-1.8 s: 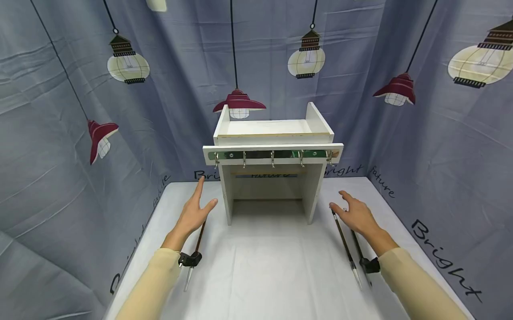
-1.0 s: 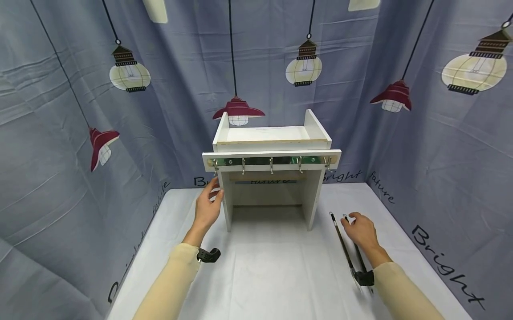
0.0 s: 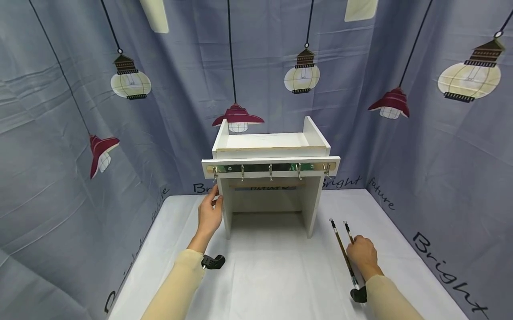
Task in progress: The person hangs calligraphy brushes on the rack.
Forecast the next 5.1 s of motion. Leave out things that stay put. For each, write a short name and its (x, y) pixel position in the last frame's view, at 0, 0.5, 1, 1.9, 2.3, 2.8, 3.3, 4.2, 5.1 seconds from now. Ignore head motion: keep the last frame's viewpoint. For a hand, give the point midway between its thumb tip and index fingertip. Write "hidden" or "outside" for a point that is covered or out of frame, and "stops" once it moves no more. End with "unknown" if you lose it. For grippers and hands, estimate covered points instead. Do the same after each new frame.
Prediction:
dark-handled calligraphy brush: (358, 257) (357, 254) (354, 243) (344, 224) (336, 218) (312, 226) (303, 233) (297, 223) (296, 214)
right hand: (361, 243) (359, 241) (358, 226) (355, 202) (346, 199) (318, 209) (307, 214) (302, 209) (306, 208)

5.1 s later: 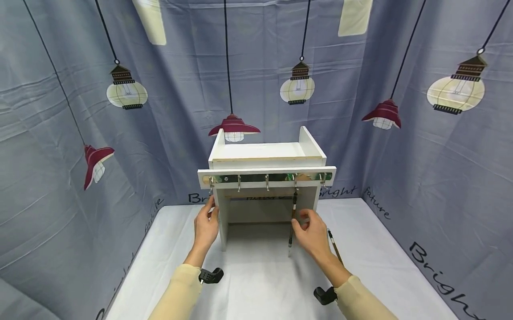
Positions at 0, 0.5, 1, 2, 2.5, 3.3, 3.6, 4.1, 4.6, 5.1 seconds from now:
brown-handled calligraphy brush: (343, 266) (343, 266) (343, 266) (342, 266) (342, 265) (341, 259) (341, 256) (338, 245) (338, 235) (332, 224)
right hand: (303, 217) (334, 222) (344, 238) (344, 252) (343, 251) (346, 241) (344, 236) (345, 225) (348, 214) (341, 206)

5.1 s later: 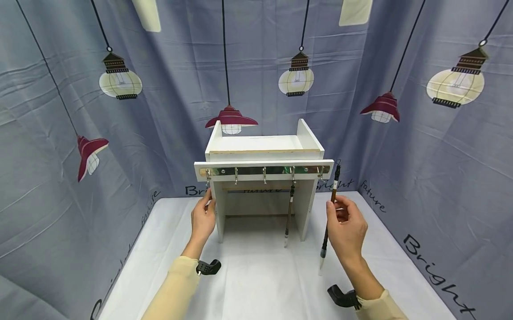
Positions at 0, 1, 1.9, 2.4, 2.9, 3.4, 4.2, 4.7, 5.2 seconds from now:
brown-handled calligraphy brush: (329, 219) (273, 235) (272, 235) (267, 228) (264, 220) stops
right hand: (338, 200) (275, 218) (274, 219) (271, 217) (268, 215) (268, 212) (316, 198) (322, 191) (321, 193)

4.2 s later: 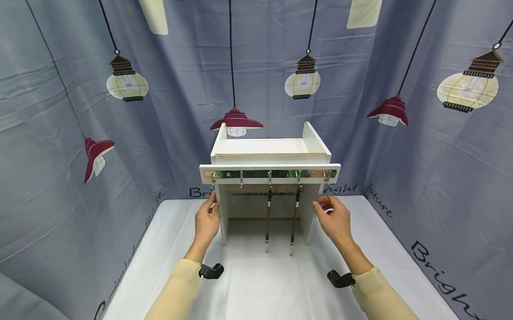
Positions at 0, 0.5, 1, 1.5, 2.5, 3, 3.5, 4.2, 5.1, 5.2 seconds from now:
brown-handled calligraphy brush: hidden hidden hidden (193, 265) (193, 266) (192, 266) (190, 254) (194, 230) (232, 235) (233, 235)
left hand: (223, 196) (223, 196) (223, 198) (216, 215) (202, 251) (201, 251) (200, 235) (198, 209) (242, 219) (243, 220)

